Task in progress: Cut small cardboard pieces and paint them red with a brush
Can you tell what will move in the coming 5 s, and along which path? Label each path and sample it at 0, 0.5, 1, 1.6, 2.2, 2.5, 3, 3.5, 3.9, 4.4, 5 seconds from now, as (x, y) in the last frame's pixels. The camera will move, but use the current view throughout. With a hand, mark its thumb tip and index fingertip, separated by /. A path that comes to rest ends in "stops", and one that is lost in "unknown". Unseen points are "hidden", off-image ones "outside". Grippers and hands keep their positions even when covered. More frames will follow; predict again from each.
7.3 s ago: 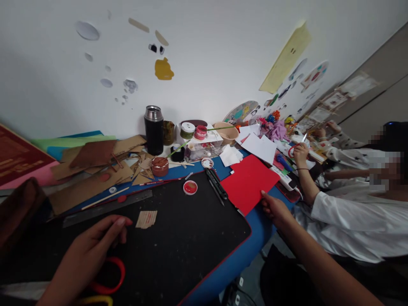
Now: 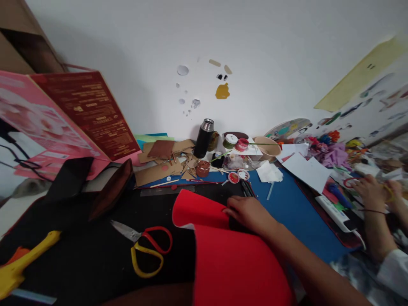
red corrugated sheet: (229, 255) (214, 256) (213, 253) (205, 236) (206, 217) (204, 225) (190, 233) (207, 250) (208, 257) stops
white paper sheet: hidden hidden hidden hidden (264, 261) (275, 246) (229, 217) (252, 223) (253, 226) (254, 225) (259, 228)
right hand: (225, 210)/(230, 213) (222, 212)/(223, 209) (222, 209)/(224, 207) (230, 187)/(232, 192) (238, 185)/(241, 193) (232, 186)/(234, 195) (224, 199)/(226, 204) (210, 213)/(208, 216) stops

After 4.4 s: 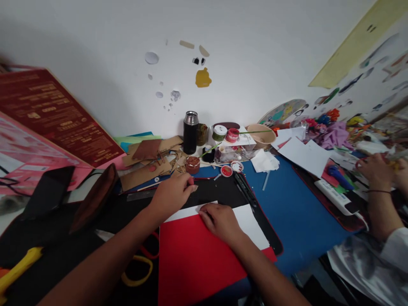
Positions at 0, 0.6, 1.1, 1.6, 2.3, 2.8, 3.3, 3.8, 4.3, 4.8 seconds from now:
red corrugated sheet: (201, 255) (204, 255) (204, 259) (203, 257) (203, 259) (185, 243) (187, 241) stops
white paper sheet: (245, 221) (248, 223) (246, 222) (245, 221) (245, 222) (227, 205) (224, 205) (232, 206) stops
scissors with red and yellow handles: (131, 253) (131, 253) (131, 253) (131, 253) (100, 268) (105, 263) stops
left hand: (193, 185)/(190, 187) (211, 177)/(215, 163) (176, 225)/(178, 209) (157, 226)/(159, 218) (169, 224)/(174, 214) (152, 212)/(155, 205) (153, 201)/(155, 196) (163, 189)/(163, 189) (190, 207)/(192, 207) (189, 206)/(193, 205)
right hand: (201, 213)/(198, 214) (201, 213)/(199, 213) (202, 210)/(200, 213) (198, 207)/(197, 209) (201, 207)/(200, 210) (190, 202)/(190, 205) (178, 207)/(177, 209) (182, 200)/(181, 204) (203, 179)/(200, 185) (206, 177)/(203, 183)

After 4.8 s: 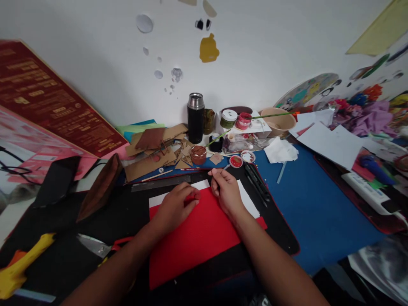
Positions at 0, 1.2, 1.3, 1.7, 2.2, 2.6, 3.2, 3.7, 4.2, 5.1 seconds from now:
small red cardboard disc: hidden (184, 184) (185, 185) (192, 186) (190, 186) (193, 187) (171, 170) (156, 159) stops
left hand: (195, 199)/(199, 198) (182, 184)/(186, 180) (184, 185)/(187, 180) (193, 190)/(192, 184) (192, 190)/(192, 185) (193, 190)/(194, 186) (190, 192)/(196, 190) (171, 174)/(173, 173) (172, 171)/(174, 172) (160, 166)/(160, 164)
right hand: (213, 168)/(209, 175) (207, 171)/(204, 178) (207, 172)/(204, 179) (204, 173)/(202, 181) (195, 184)/(195, 187) (193, 185)/(197, 192) (194, 187)/(195, 193) (194, 189)/(193, 194) (193, 192)/(191, 196) (192, 196)/(189, 198)

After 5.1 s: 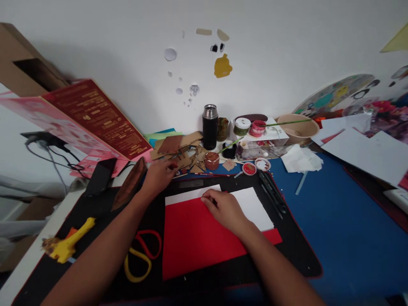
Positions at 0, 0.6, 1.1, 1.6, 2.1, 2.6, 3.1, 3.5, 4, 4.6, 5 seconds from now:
brown cardboard boat: (129, 184) (129, 184) (129, 184) (129, 184) (129, 184) (132, 177) (132, 179) (132, 178) (147, 186) (154, 194) (155, 197)
small white disc with black dot: (175, 169) (184, 178) (193, 187) (198, 195) (203, 201) (200, 201) stops
left hand: (177, 169)/(177, 167) (177, 170)/(177, 167) (194, 188)/(195, 186) (201, 200)/(204, 197) (202, 206)/(210, 196) (135, 182)/(126, 171) (137, 189)/(121, 179) (134, 188)/(123, 178) (151, 199)/(137, 181) (132, 198)/(139, 180) (148, 196)/(170, 183)

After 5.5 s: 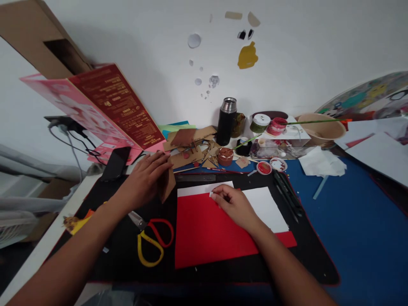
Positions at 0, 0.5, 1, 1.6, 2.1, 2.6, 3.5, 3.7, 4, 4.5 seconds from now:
brown cardboard boat: (166, 180) (179, 173) (177, 175) (179, 177) stops
small white disc with black dot: (211, 195) (205, 179) (206, 177) (199, 187) (196, 189) (194, 189) (194, 189) (194, 189) (197, 187) (199, 191)
left hand: (157, 180)/(174, 165) (174, 175)/(188, 160) (171, 178)/(183, 158) (173, 178)/(187, 163) (176, 179)/(190, 165) (174, 180)/(191, 165) (175, 181)/(191, 164) (176, 181)/(191, 164) (175, 180)/(190, 163) (174, 179)/(187, 161)
right hand: (211, 194)/(211, 195) (204, 178)/(204, 181) (206, 176)/(207, 180) (198, 187)/(199, 187) (196, 189)/(197, 190) (195, 190)/(197, 191) (194, 191)/(196, 189) (193, 193)/(196, 189) (197, 188)/(196, 190) (200, 191)/(198, 198)

